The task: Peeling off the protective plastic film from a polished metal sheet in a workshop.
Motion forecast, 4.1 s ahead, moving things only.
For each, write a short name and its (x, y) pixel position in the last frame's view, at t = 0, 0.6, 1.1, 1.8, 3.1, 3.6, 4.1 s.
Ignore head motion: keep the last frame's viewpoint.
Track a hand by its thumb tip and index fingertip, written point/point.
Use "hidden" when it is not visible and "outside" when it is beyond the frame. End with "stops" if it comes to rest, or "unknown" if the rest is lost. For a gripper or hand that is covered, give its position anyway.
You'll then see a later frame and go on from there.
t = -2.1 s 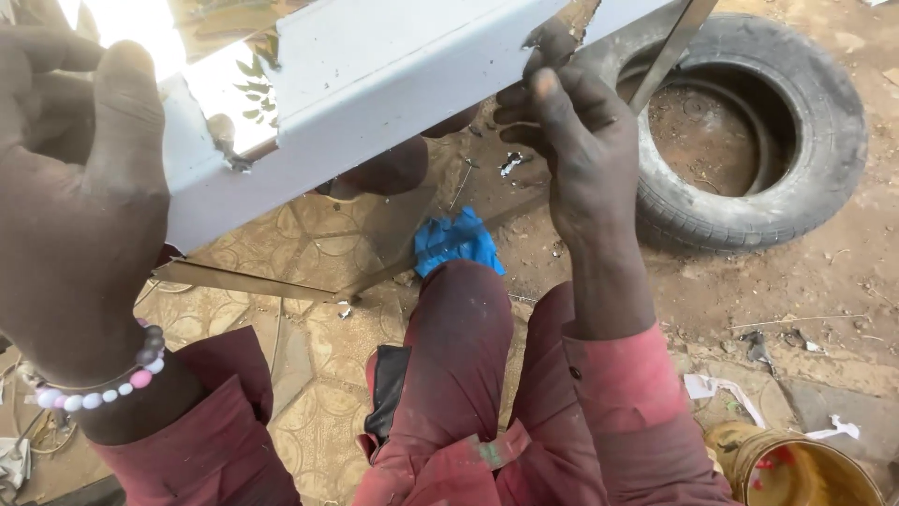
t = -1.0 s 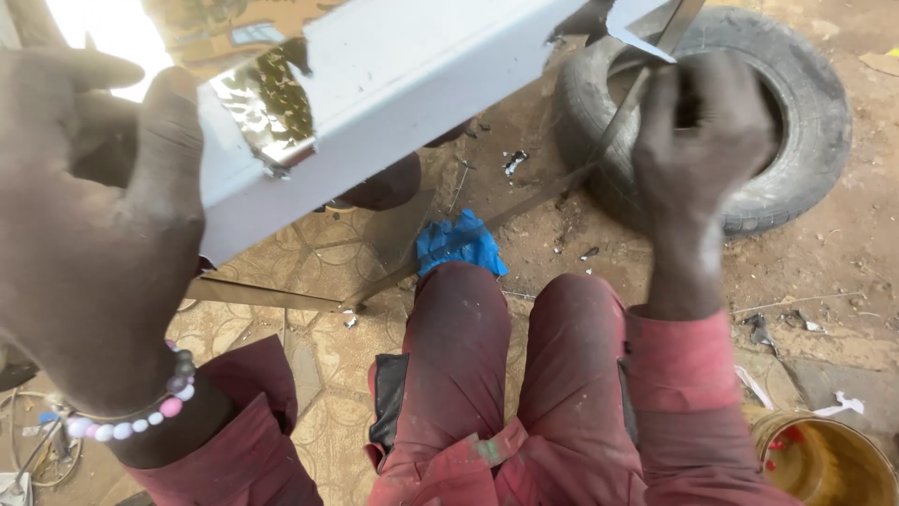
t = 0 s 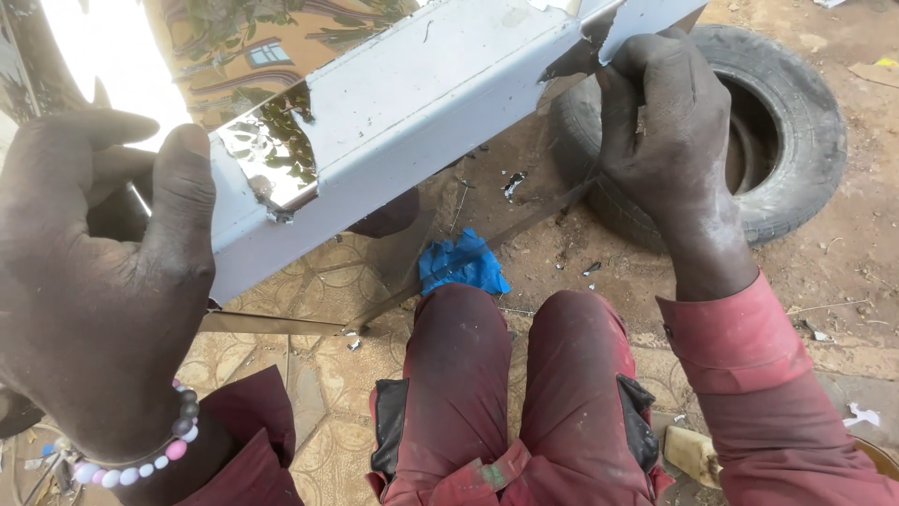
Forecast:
left hand: (197, 119)/(155, 147) (183, 120)/(151, 144) (172, 117)/(150, 144) (193, 107)/(157, 140) (203, 130)/(163, 158) (186, 134)/(158, 150) (188, 118)/(147, 133)
right hand: (611, 63)/(624, 72) (632, 53)/(645, 61) (607, 62)/(616, 59) (612, 35)/(651, 32) (680, 4)/(671, 45) (659, 12)/(668, 47) (624, 62)/(621, 45)

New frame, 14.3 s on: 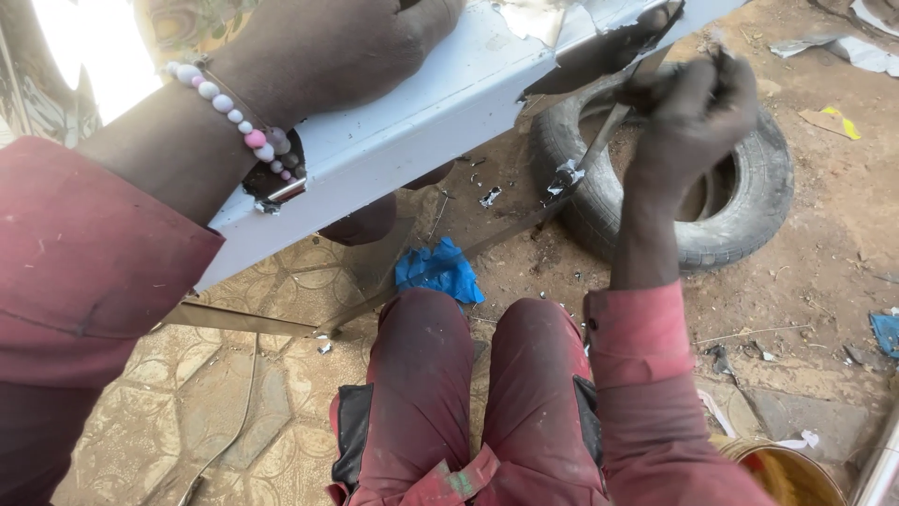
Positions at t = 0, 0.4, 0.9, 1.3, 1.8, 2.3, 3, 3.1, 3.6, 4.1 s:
white protective plastic film: (442, 110) (450, 96) (450, 96) (446, 98) (446, 90) (439, 100) (446, 94) (445, 93) (448, 92) (442, 99)
left hand: (438, 7)/(392, 29) outside/(404, 30) outside/(393, 22) outside/(409, 31) outside/(411, 34) outside/(411, 39) outside/(411, 36) outside/(417, 34) outside/(416, 41) outside/(415, 42)
right hand: (699, 66)/(691, 82) (611, 185)/(635, 155) (669, 45)/(701, 43) (672, 8)/(675, 22) (680, 3)/(686, 6) (682, 33)/(700, 12) (687, 11)/(691, 27) (682, 7)/(692, 21) (690, 11)/(693, 40) (670, 19)/(657, 30)

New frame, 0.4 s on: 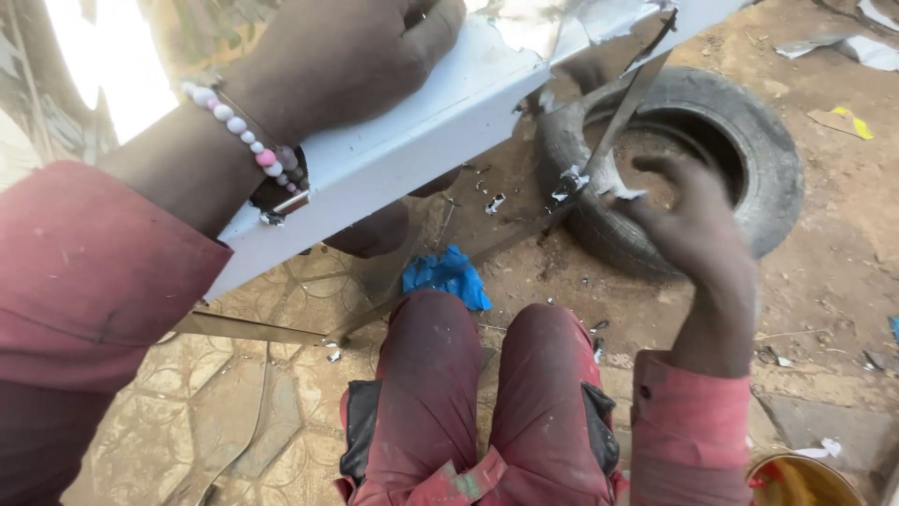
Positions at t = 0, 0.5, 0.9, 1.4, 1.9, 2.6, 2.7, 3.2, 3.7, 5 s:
right hand: (611, 191)/(636, 160) (661, 55)/(694, 51) (665, 17)/(669, 31) (673, 12)/(679, 15) (675, 42)/(693, 20) (680, 20)/(685, 35) (674, 17)/(686, 29) (686, 18)/(689, 46) (663, 28)/(651, 39) (629, 81)/(620, 81)

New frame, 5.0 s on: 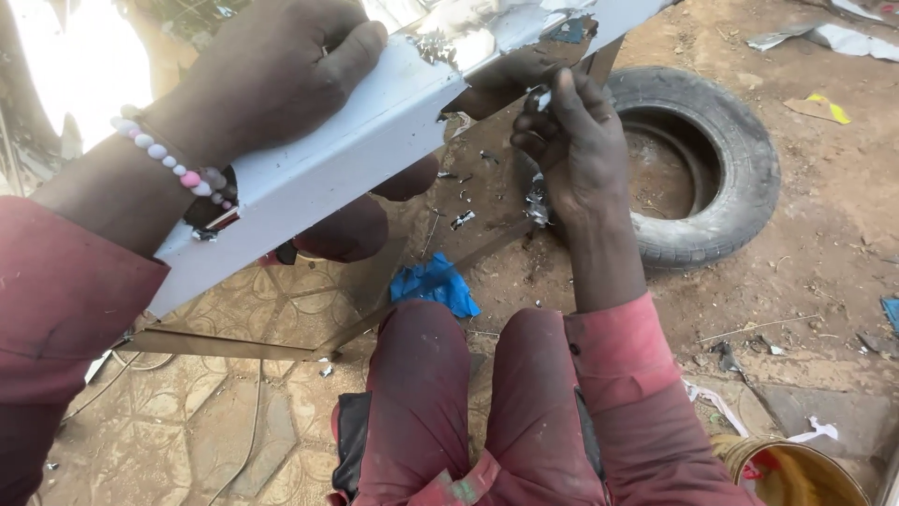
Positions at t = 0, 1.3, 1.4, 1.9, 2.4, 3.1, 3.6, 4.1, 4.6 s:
right hand: (561, 81)/(556, 81) (654, 164)/(663, 138) (605, 185)/(615, 158) (597, 53)/(580, 74) (615, 51)/(616, 64) (606, 58)/(621, 53) (594, 25)/(586, 37) (599, 27)/(608, 45) (616, 44)/(632, 33)

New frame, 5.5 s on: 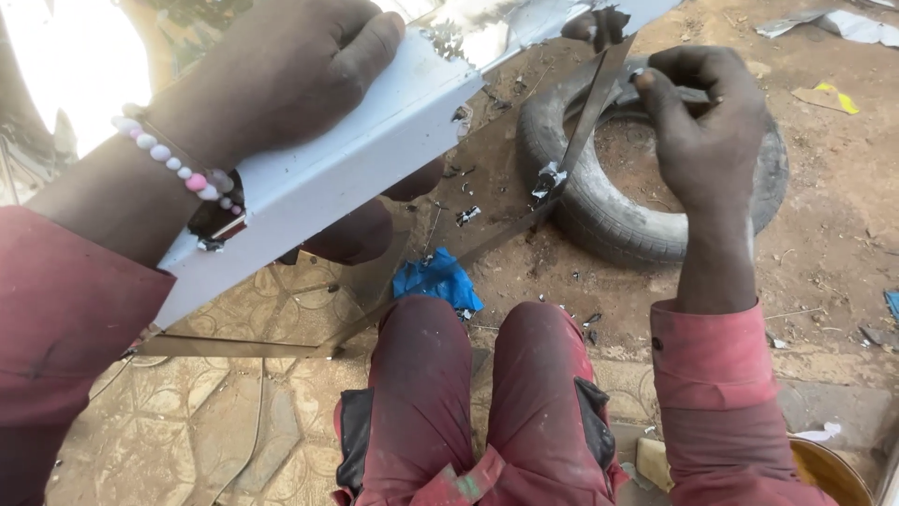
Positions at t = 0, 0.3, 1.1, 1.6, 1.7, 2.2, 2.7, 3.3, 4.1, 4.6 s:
right hand: (646, 71)/(657, 63) (608, 48)/(614, 59) (620, 50)/(622, 61) (695, 62)/(695, 25) (644, 30)/(660, 21) (589, 8)/(611, 16) (654, 13)/(656, 5) (611, 9)/(620, 27) (618, 4)/(624, 19) (610, 12)/(618, 25)

